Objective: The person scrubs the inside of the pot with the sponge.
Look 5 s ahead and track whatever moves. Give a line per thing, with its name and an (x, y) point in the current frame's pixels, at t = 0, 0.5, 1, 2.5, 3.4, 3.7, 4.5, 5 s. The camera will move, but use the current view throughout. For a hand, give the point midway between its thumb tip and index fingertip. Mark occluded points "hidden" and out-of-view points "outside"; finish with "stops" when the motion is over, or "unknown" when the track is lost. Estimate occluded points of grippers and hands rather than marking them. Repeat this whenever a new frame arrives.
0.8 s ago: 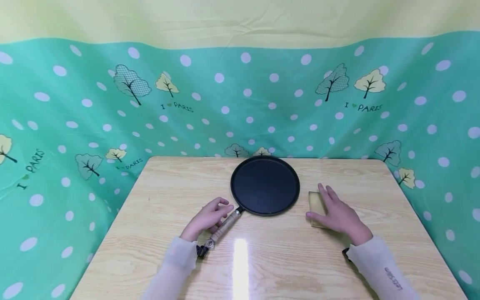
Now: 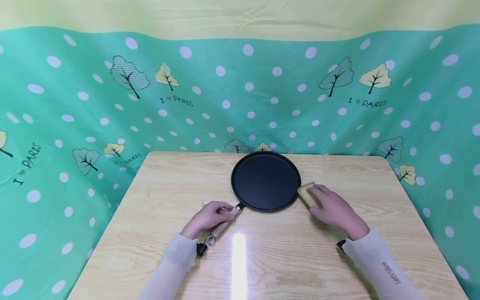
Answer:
yellow sponge: (308, 196) (289, 201) (283, 204) (248, 203) (233, 187) (232, 181) (235, 166) (245, 160)
right hand: (307, 198) (289, 204) (284, 208) (245, 207) (230, 189) (229, 182) (232, 166) (242, 164)

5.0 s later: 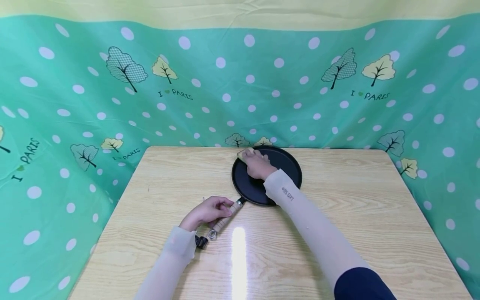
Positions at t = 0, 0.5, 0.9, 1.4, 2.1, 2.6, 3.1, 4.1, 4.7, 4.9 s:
yellow sponge: (246, 155) (258, 150) (272, 148) (285, 150) (299, 160) (302, 167) (303, 180) (289, 199) (267, 202) (260, 199)
right hand: (242, 159) (251, 158) (265, 156) (278, 160) (294, 171) (298, 179) (298, 191) (282, 201) (261, 202) (255, 200)

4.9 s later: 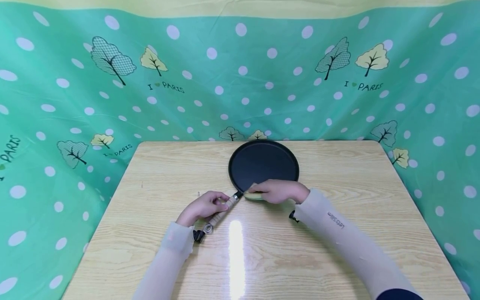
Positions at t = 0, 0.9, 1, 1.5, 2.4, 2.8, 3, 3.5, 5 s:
yellow sponge: (255, 193) (235, 180) (233, 178) (229, 168) (247, 148) (262, 141) (270, 142) (283, 144) (297, 169)
right hand: (250, 194) (230, 184) (229, 183) (225, 170) (242, 154) (255, 151) (261, 149) (277, 155) (294, 177)

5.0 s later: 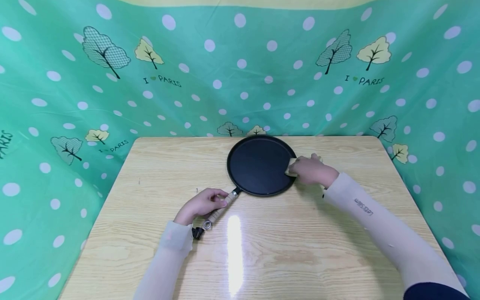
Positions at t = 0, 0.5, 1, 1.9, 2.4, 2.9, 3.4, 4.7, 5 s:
yellow sponge: (296, 166) (291, 177) (282, 187) (244, 186) (230, 175) (227, 159) (241, 142) (285, 139) (295, 143)
right hand: (293, 174) (288, 180) (280, 187) (241, 187) (227, 173) (222, 157) (236, 149) (279, 152) (286, 156)

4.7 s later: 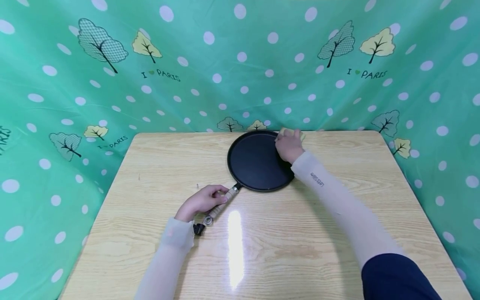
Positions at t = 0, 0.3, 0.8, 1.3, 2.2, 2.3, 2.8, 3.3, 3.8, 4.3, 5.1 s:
yellow sponge: (286, 134) (295, 138) (301, 147) (301, 160) (280, 185) (276, 185) (250, 185) (233, 175) (226, 163) (226, 154) (236, 141)
right hand: (280, 148) (287, 152) (294, 162) (293, 174) (277, 184) (273, 185) (247, 185) (229, 174) (221, 161) (222, 152) (231, 140)

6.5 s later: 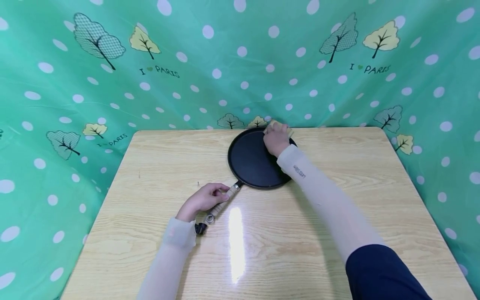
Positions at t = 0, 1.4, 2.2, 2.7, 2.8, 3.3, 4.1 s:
yellow sponge: (275, 127) (299, 143) (292, 169) (279, 177) (274, 178) (251, 174) (240, 157)
right hand: (267, 140) (293, 157) (289, 174) (276, 182) (271, 183) (247, 181) (235, 166)

